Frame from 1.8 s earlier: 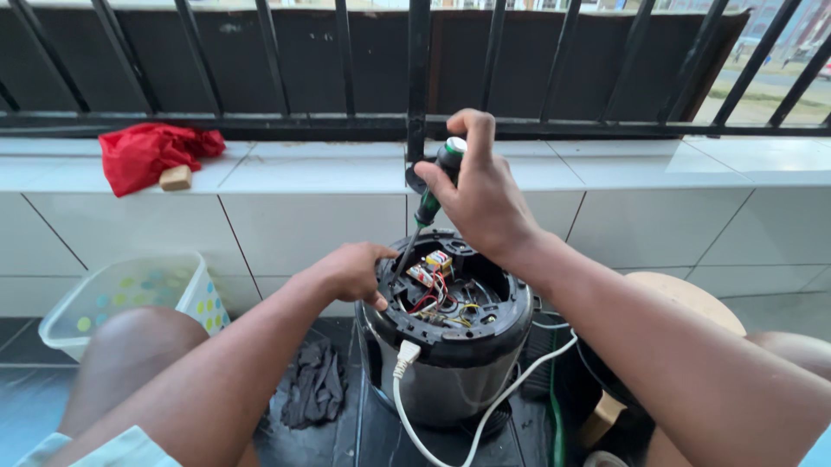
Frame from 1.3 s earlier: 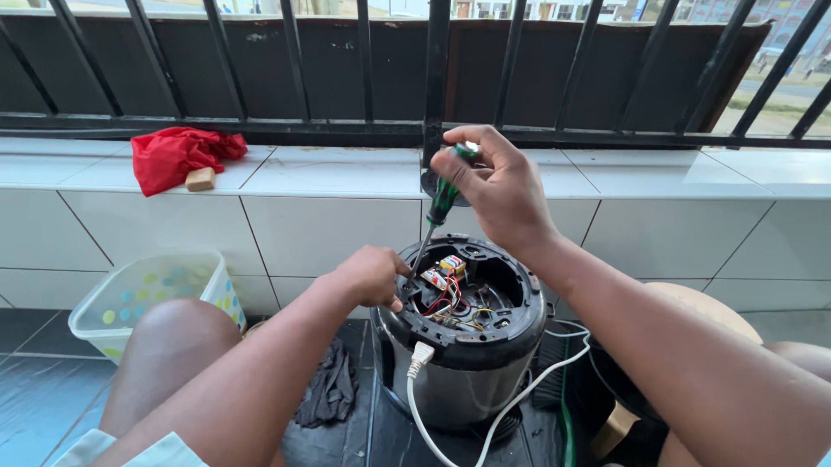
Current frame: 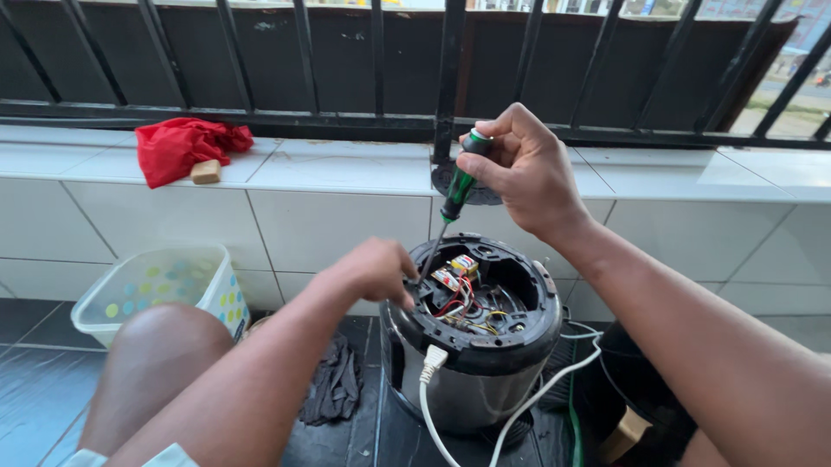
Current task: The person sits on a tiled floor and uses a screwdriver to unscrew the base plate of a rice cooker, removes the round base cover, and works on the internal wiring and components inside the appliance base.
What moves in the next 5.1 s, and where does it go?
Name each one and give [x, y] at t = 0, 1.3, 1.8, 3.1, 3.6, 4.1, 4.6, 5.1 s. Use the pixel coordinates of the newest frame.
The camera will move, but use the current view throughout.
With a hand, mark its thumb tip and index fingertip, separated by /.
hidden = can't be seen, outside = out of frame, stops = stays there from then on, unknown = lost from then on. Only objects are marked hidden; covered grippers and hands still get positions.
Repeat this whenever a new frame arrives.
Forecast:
left hand: [410, 304]/[411, 272] [464, 202]/[468, 174] [470, 218]/[470, 191] [459, 221]/[462, 195] [459, 226]/[462, 203] [458, 219]/[459, 191] [460, 224]/[448, 205] [452, 231]/[447, 202]
right hand: [460, 160]/[478, 135] [452, 151]/[456, 129] [464, 145]/[475, 136] [467, 158]/[477, 142] [465, 161]/[486, 132] [473, 151]/[482, 123] [449, 159]/[466, 130] [452, 166]/[468, 143]

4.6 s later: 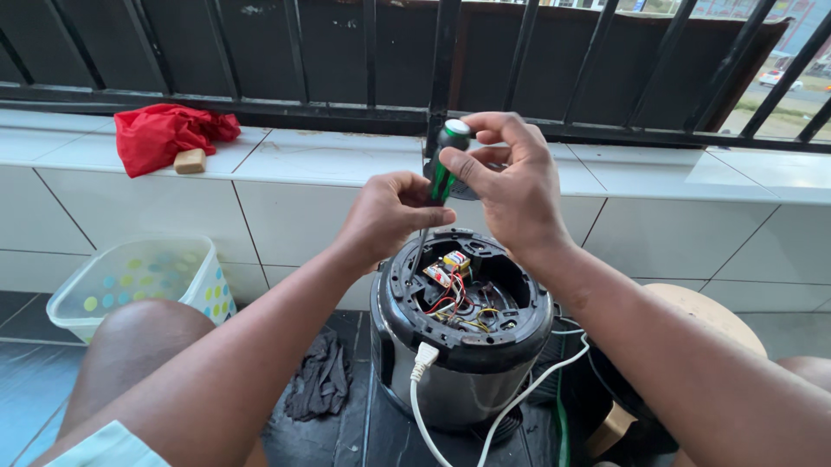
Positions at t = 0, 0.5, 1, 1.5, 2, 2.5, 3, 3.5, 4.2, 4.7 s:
green and black screwdriver: [439, 193] [444, 201] [440, 199] [443, 200] [423, 202] [444, 203] [454, 207] [453, 207] [448, 190] [454, 201]
left hand: [453, 221]/[440, 201] [444, 227]/[440, 198] [447, 228]/[436, 196] [445, 228]/[435, 196] [456, 228]/[438, 207] [442, 231]/[443, 214] [444, 248]/[451, 236] [446, 249]/[451, 238] [437, 245]/[433, 237] [437, 254]/[435, 252]
right hand: [444, 154]/[461, 124] [446, 161]/[462, 138] [443, 171]/[458, 126] [451, 172]/[463, 123] [440, 178]/[447, 145] [445, 184]/[467, 152] [449, 180]/[482, 133] [448, 184]/[480, 134] [431, 203]/[444, 193] [428, 219]/[442, 213]

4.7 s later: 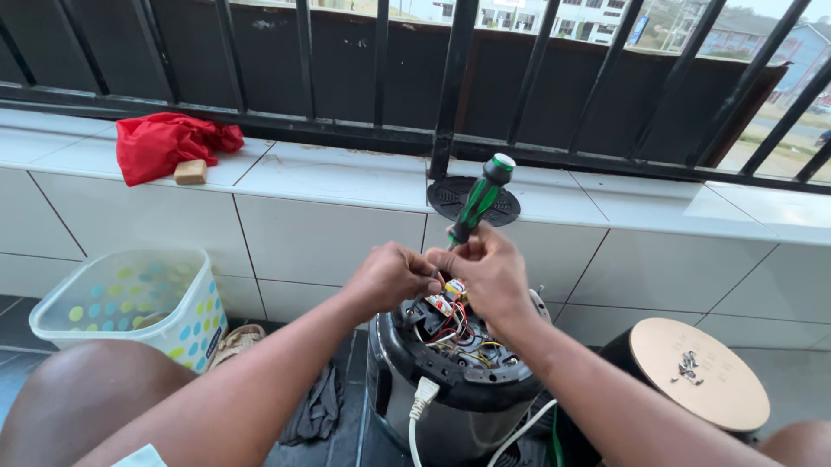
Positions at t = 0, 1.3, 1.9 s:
left hand: [440, 286]/[438, 283] [431, 295]/[431, 284] [427, 296]/[421, 286]
right hand: [433, 252]/[448, 246] [427, 269]/[426, 265] [423, 270]/[426, 267]

